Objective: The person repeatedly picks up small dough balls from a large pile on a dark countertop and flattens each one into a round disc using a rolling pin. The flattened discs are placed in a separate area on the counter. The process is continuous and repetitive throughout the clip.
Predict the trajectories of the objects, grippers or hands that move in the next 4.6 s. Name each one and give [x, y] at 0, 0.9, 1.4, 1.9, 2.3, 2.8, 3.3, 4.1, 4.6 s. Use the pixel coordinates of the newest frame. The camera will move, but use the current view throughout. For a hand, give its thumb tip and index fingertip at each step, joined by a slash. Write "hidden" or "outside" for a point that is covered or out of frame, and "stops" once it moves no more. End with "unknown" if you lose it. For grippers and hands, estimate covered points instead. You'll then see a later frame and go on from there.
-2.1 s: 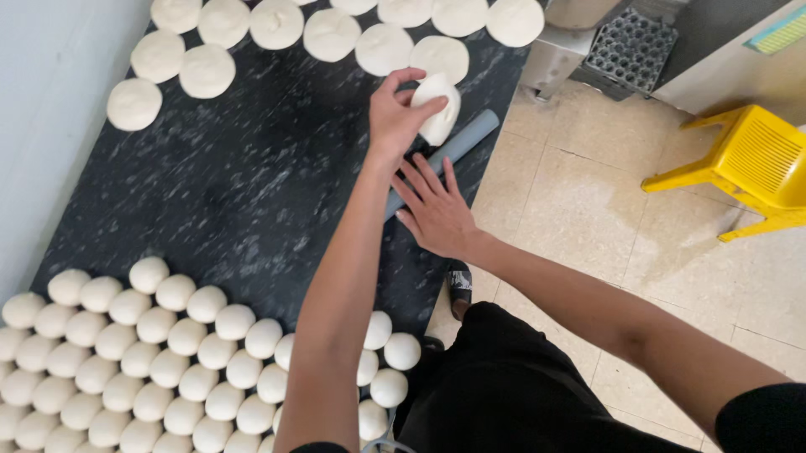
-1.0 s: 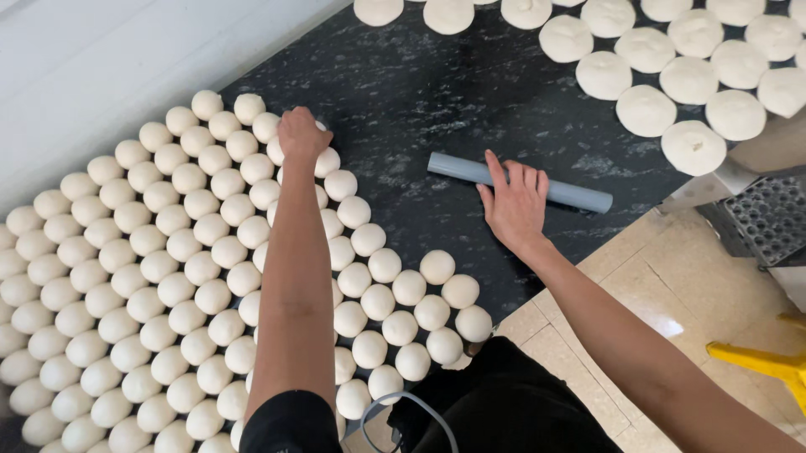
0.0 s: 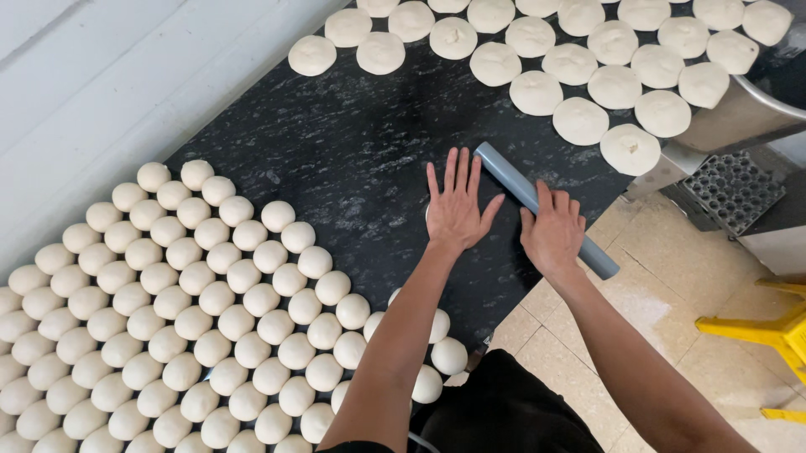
gray rolling pin: [547, 210] [483, 203] [479, 201] [480, 209] [483, 226] [482, 222] [476, 208] [499, 193] [508, 180]
white dough piece: [447, 216] [449, 203] [437, 204] [423, 201] [421, 194] [415, 192] [417, 191] [400, 73] [400, 73]
left hand: [500, 199]/[474, 160] [455, 193]/[450, 184] [439, 194]/[435, 177] [427, 202]/[416, 177] [419, 192]/[410, 180] [416, 188]/[406, 176] [421, 185]/[415, 170] [354, 89]/[353, 90] [294, 213]/[282, 195]
right hand: [522, 215]/[542, 182] [455, 178]/[462, 147] [446, 178]/[450, 144] [448, 207]/[455, 174] [452, 244]/[459, 203] [446, 236]/[453, 195] [435, 220]/[437, 178] [461, 214]/[467, 182] [468, 201]/[475, 171]

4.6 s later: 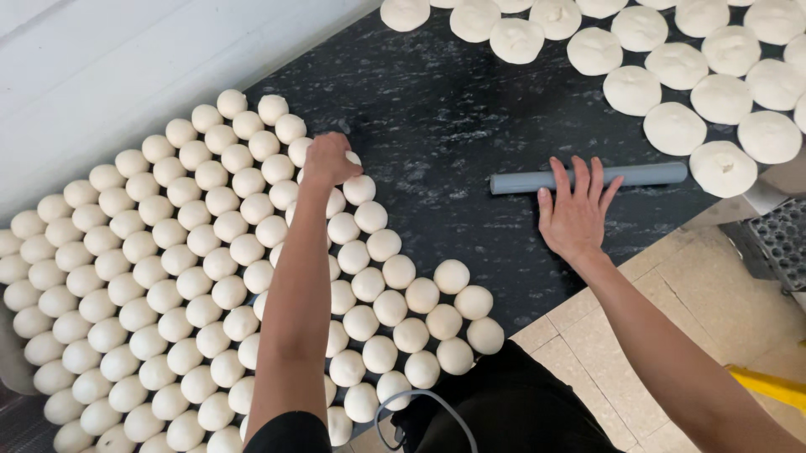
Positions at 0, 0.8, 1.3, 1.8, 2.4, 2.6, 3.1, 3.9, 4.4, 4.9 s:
gray rolling pin: [588, 179] [598, 209] [597, 211] [548, 204] [541, 190] [540, 205] [537, 197] [549, 218] [551, 213] [572, 198]
white dough piece: [345, 162] [523, 208] [513, 201] [520, 180] [502, 183] [499, 177] [491, 185] [484, 189] [499, 156] [546, 72]
left hand: [356, 169]/[347, 149] [547, 189]/[539, 144] [511, 198]/[500, 173] [512, 189]/[511, 172] [498, 178]/[496, 165] [496, 170]/[492, 157] [492, 177]/[489, 165] [473, 188]/[463, 172] [493, 164]/[491, 148] [513, 58]/[504, 51]
right hand: [539, 192]/[553, 163] [565, 202]/[591, 171] [574, 224]/[576, 192] [520, 194]/[537, 162] [510, 165]/[527, 138] [509, 195]/[527, 157] [502, 172]/[517, 135] [506, 229]/[520, 190] [508, 225]/[516, 188] [523, 207]/[535, 178]

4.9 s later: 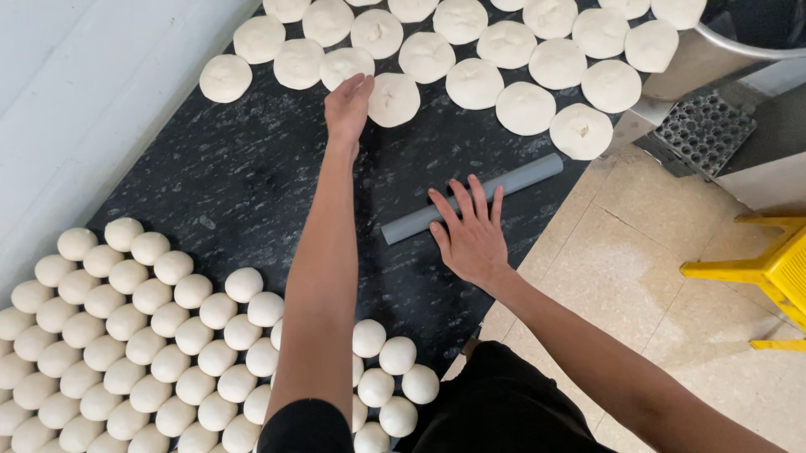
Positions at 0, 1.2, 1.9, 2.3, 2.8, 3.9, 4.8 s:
gray rolling pin: [472, 199] [487, 198] [508, 208] [467, 242] [461, 244] [467, 243] [445, 206]
white dough piece: [244, 284] [411, 210] [405, 242] [418, 226] [401, 217] [392, 233] [386, 242]
left hand: [368, 79]/[359, 72] [421, 197]/[416, 182] [401, 181]/[383, 153] [424, 225]/[416, 206] [393, 199]/[385, 189] [391, 206]/[385, 195] [389, 217]/[381, 202]
right hand: [432, 224]/[432, 191] [453, 201]/[459, 167] [485, 215]/[488, 183] [447, 266]/[444, 227] [434, 261]/[432, 218] [434, 263]/[432, 221] [394, 194]/[395, 151]

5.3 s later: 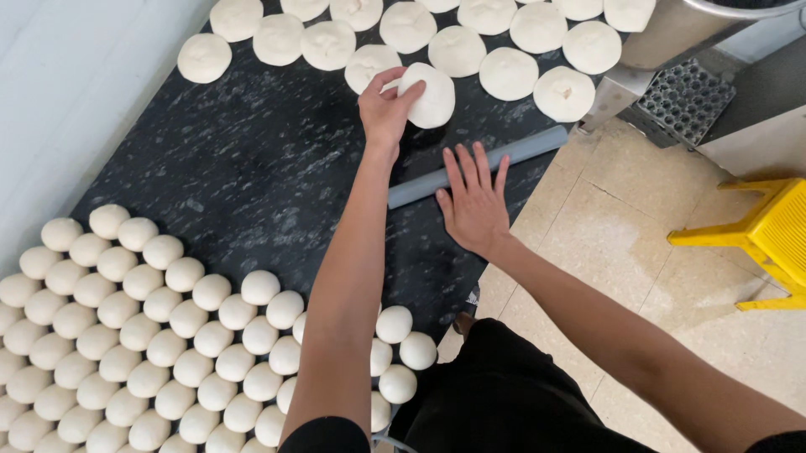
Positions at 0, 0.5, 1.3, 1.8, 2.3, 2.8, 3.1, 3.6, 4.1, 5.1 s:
gray rolling pin: [476, 167] [472, 166] [464, 168] [498, 185] [506, 194] [462, 187] [474, 223] [469, 212] [466, 200] [452, 180]
white dough piece: [259, 287] [288, 255] [334, 204] [411, 214] [417, 209] [417, 195] [411, 197] [403, 191] [402, 195] [390, 203]
left hand: [421, 84]/[407, 70] [316, 177]/[301, 163] [353, 166]/[354, 147] [458, 177]/[434, 134] [419, 203]/[410, 191] [424, 180]/[420, 161] [407, 181]/[398, 171] [405, 170]/[398, 163] [410, 177]/[406, 162] [397, 187]/[388, 173]
right hand: [440, 190]/[449, 149] [428, 197]/[438, 153] [429, 182]/[432, 141] [471, 192]/[478, 156] [491, 216]/[479, 187] [424, 168]/[429, 130] [447, 244]/[452, 200] [436, 226]/[441, 183] [424, 199]/[427, 154] [396, 163]/[397, 119]

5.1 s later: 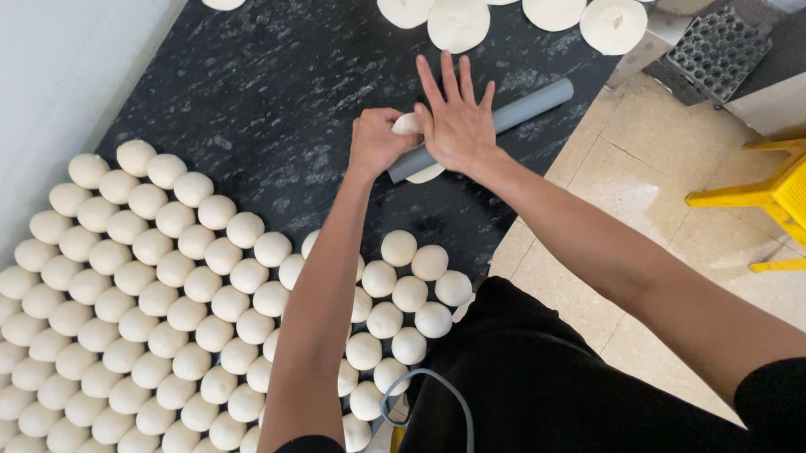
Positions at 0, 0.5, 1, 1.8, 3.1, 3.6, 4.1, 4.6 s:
gray rolling pin: [480, 131] [518, 146] [505, 130] [502, 150] [498, 187] [506, 189] [504, 188] [499, 184]
white dough piece: [419, 147] [501, 54] [510, 56] stops
white dough piece: [398, 248] [398, 248] [398, 248] [419, 166] [456, 164] [457, 150] [460, 150] [455, 154]
left hand: [421, 138]/[412, 123] [497, 49]/[479, 34] [401, 186]/[389, 180] [429, 158]/[421, 139] [462, 152]/[453, 137] [456, 137]/[454, 117] [456, 133]/[456, 118] [455, 154]/[447, 134]
right hand: [423, 111]/[426, 63] [473, 173]/[484, 131] [461, 153]/[463, 107] [469, 155]/[478, 114] [490, 208]/[473, 183] [496, 210]/[478, 185] [495, 208]/[479, 181] [485, 209]/[477, 174]

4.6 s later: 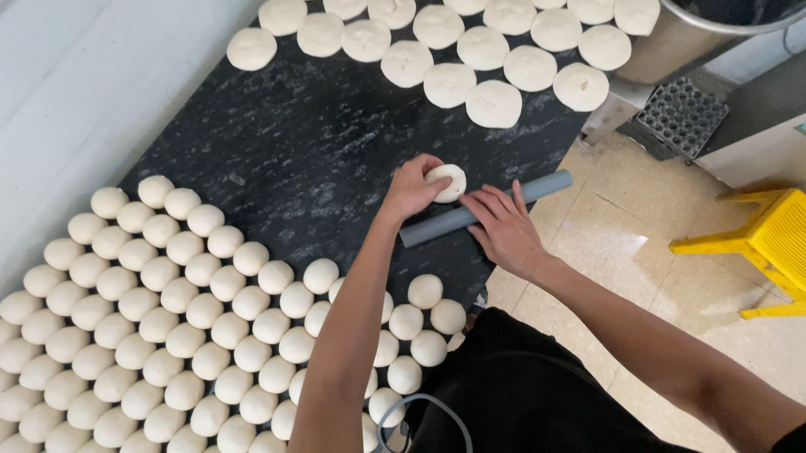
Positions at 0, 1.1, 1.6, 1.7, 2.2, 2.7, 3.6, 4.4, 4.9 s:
gray rolling pin: [486, 209] [467, 195] [458, 183] [468, 197] [464, 188] [463, 182] [473, 185] [482, 180] [491, 181]
white dough piece: [445, 182] [415, 173] [405, 172] [403, 168] [394, 167] [402, 171] [542, 111] stops
white dough piece: [424, 291] [424, 291] [424, 291] [424, 291] [424, 291] [424, 291] [424, 291] [380, 201] [400, 210]
left hand: [446, 184]/[438, 167] [411, 165]/[408, 154] [407, 157]/[404, 147] [398, 168]/[391, 157] [396, 166]/[388, 157] [408, 172]/[401, 155] [392, 136]/[389, 136] [387, 184]/[385, 166] [439, 176]/[416, 141]
right hand: [474, 233]/[465, 200] [438, 212]/[440, 171] [422, 189]/[425, 145] [437, 222]/[439, 179] [429, 209]/[429, 166] [421, 190]/[425, 145] [440, 200]/[438, 157] [455, 184]/[458, 148] [466, 186]/[478, 150]

